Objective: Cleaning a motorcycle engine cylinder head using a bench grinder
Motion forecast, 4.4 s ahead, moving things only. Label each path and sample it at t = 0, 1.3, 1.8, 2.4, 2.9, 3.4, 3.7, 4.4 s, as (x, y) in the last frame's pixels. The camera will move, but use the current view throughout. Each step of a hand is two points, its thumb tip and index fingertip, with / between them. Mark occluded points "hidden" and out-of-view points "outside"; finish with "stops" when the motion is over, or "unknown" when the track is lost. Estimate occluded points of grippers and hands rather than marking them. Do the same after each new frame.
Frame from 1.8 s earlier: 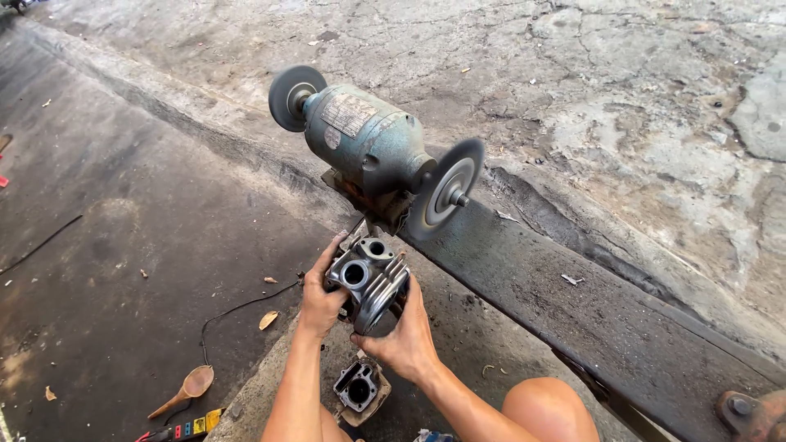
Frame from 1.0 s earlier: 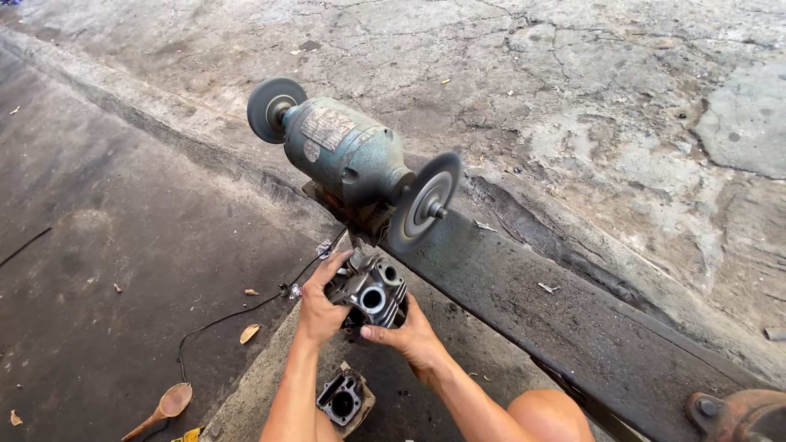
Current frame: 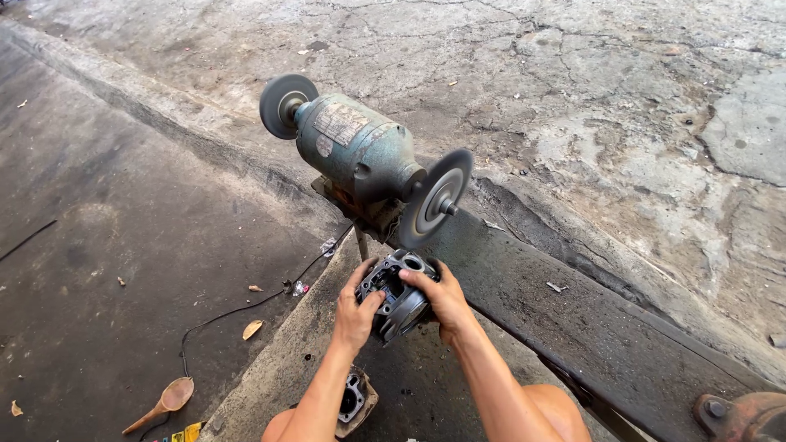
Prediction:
metal motorcycle cylinder head: (397, 292) (386, 305) (384, 276) (402, 264) (383, 252) (387, 264) (382, 258) (406, 266)
left hand: (390, 296)/(386, 261) (391, 346)/(321, 260) (401, 302)/(347, 267) (424, 272)/(365, 243) (406, 272)/(354, 240) (409, 284)/(357, 247) (406, 279)/(350, 249) (420, 284)/(371, 271)
right hand: (398, 272)/(426, 264) (408, 336)/(417, 268) (422, 275)/(408, 271) (423, 267)/(409, 269) (406, 263)/(389, 262) (410, 277)/(400, 259) (404, 273)/(394, 255) (413, 276)/(443, 257)

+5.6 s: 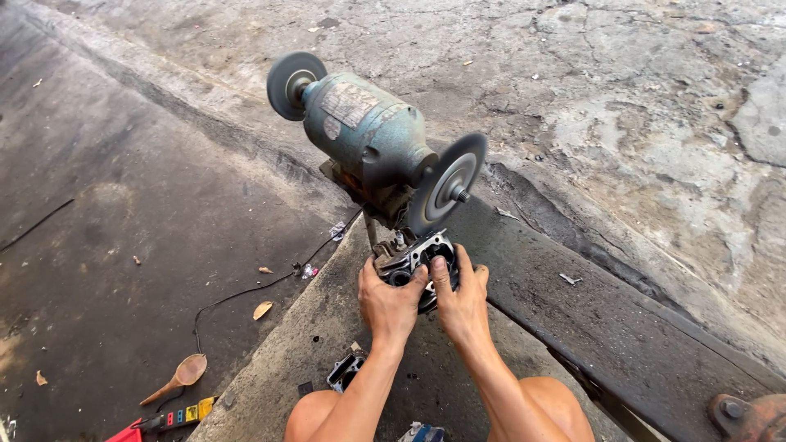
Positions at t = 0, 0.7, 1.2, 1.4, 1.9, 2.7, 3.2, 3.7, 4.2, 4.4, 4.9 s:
metal motorcycle cylinder head: (415, 264) (399, 281) (411, 273) (416, 274) (405, 264) (408, 268) (400, 295) (406, 283) (408, 268) (408, 266) (400, 269)
left hand: (427, 269)/(371, 260) (384, 294)/(374, 242) (388, 255)/(388, 240) (396, 262)/(394, 244) (384, 252)/(377, 233) (378, 251)/(376, 240) (415, 324)/(381, 245) (379, 261)/(379, 249) (381, 240)/(384, 244) (379, 235)/(384, 241) (373, 242)/(376, 244)
right hand: (437, 262)/(459, 249) (389, 311)/(430, 267) (396, 288)/(439, 258) (399, 295)/(444, 264) (392, 286)/(432, 248) (398, 287)/(436, 249) (394, 335)/(421, 270) (399, 292)/(437, 261) (405, 271)/(438, 259) (404, 267)/(436, 258) (396, 276)/(432, 263)

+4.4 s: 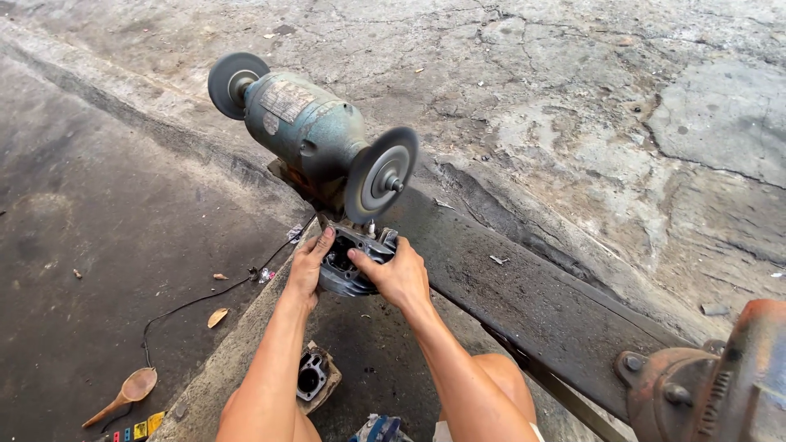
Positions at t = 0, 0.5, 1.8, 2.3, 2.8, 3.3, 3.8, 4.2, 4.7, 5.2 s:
metal motorcycle cylinder head: (357, 258) (350, 262) (344, 253) (336, 258) (338, 254) (344, 249) (351, 256) (363, 262) (360, 264) (366, 256)
left hand: (330, 230)/(336, 236) (324, 237)/(329, 240) (325, 239)/(317, 223) (314, 244)/(307, 225) (313, 236)/(308, 226) (319, 222)/(317, 224) (327, 231)/(326, 232) (341, 242)/(338, 237) (341, 245)/(339, 238) (341, 234)/(346, 235)
right hand: (350, 257)/(384, 249) (342, 266)/(380, 255) (328, 273)/(370, 235) (327, 285)/(369, 253) (328, 276)/(368, 248) (334, 254)/(366, 248) (340, 263)/(380, 252) (356, 264)/(393, 253) (352, 273)/(390, 254) (358, 255)/(392, 244)

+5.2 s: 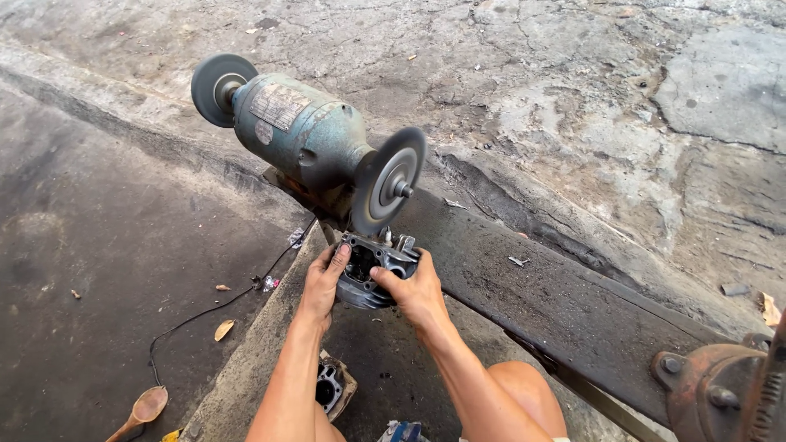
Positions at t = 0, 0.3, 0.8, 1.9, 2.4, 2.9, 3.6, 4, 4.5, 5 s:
metal motorcycle cylinder head: (375, 269) (374, 268) (363, 281) (373, 279) (370, 280) (358, 277) (354, 252) (345, 269) (350, 266) (354, 248)
left hand: (347, 246)/(351, 245) (346, 249)/(347, 244) (343, 290)/(322, 238) (349, 273)/(342, 263) (344, 277)/(335, 257) (326, 267)/(317, 243) (317, 240)/(321, 219) (302, 268)/(317, 252) (310, 252)/(326, 246) (316, 234)/(327, 235)
right hand: (367, 271)/(402, 253) (367, 272)/(402, 249) (364, 322)/(391, 267) (370, 301)/(401, 263) (363, 298)/(396, 266) (355, 280)/(375, 274) (354, 254)/(380, 249) (347, 295)/(379, 260) (352, 290)/(373, 266) (359, 252)/(371, 251)

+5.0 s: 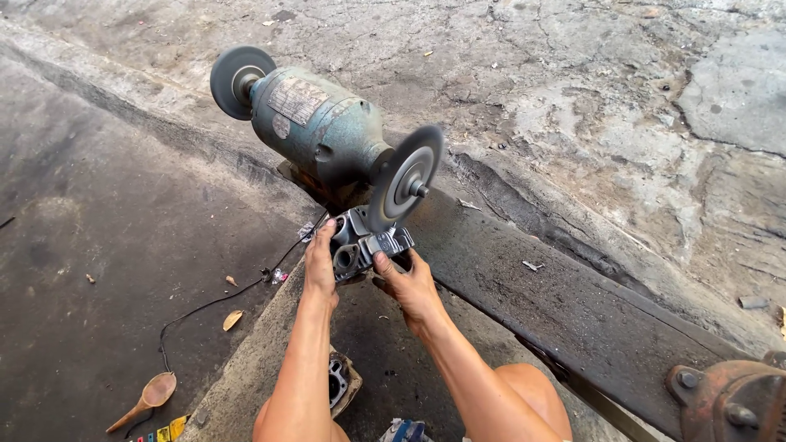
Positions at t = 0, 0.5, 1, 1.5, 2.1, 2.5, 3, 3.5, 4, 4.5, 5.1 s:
metal motorcycle cylinder head: (366, 243) (370, 263) (368, 253) (362, 239) (356, 278) (351, 281) (364, 268) (363, 265) (352, 249) (341, 277) (362, 268)
left hand: (328, 228)/(339, 229) (343, 240)/(350, 250) (340, 225)/(344, 237) (343, 208)/(346, 221) (325, 269)/(337, 237) (306, 262)/(327, 242) (323, 251)/(345, 240) (319, 248)/(342, 236) (309, 230)/(322, 209) (288, 258)/(304, 229) (328, 246)/(345, 247)
right hand: (373, 248)/(383, 247) (395, 271)/(388, 277) (393, 254)/(391, 262) (388, 240)/(386, 247) (354, 317)/(373, 281) (342, 319)/(373, 277) (358, 298)/(389, 271) (356, 295)/(387, 268) (347, 282)/(374, 251) (350, 304)/(377, 252) (366, 273)/(376, 268)

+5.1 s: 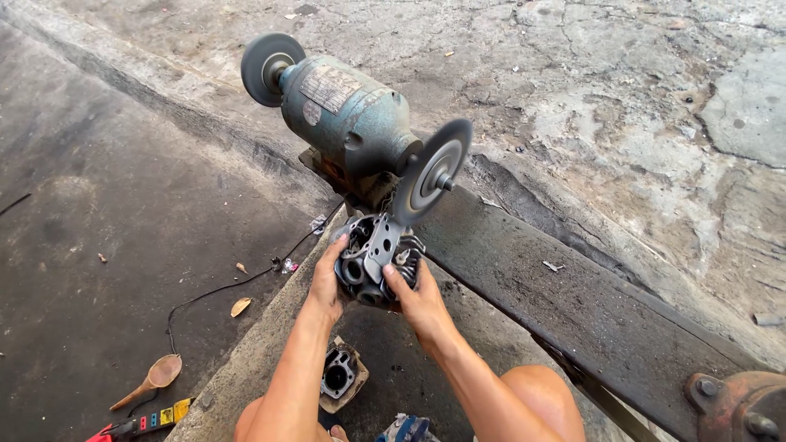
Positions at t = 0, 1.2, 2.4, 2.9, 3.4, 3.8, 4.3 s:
metal motorcycle cylinder head: (377, 259) (387, 248) (382, 254) (386, 249) (379, 286) (391, 264) (396, 258)
left hand: (344, 235)/(360, 238) (350, 231)/(363, 231) (352, 241)/(362, 237) (351, 232)/(367, 235) (343, 278)/(346, 249) (359, 258)/(365, 245) (362, 249)/(372, 244)
right hand: (383, 264)/(391, 260) (381, 246)/(417, 245) (388, 258)/(394, 254) (392, 251)/(408, 261) (410, 317)/(411, 269) (417, 268)/(429, 248) (418, 259)/(431, 239)

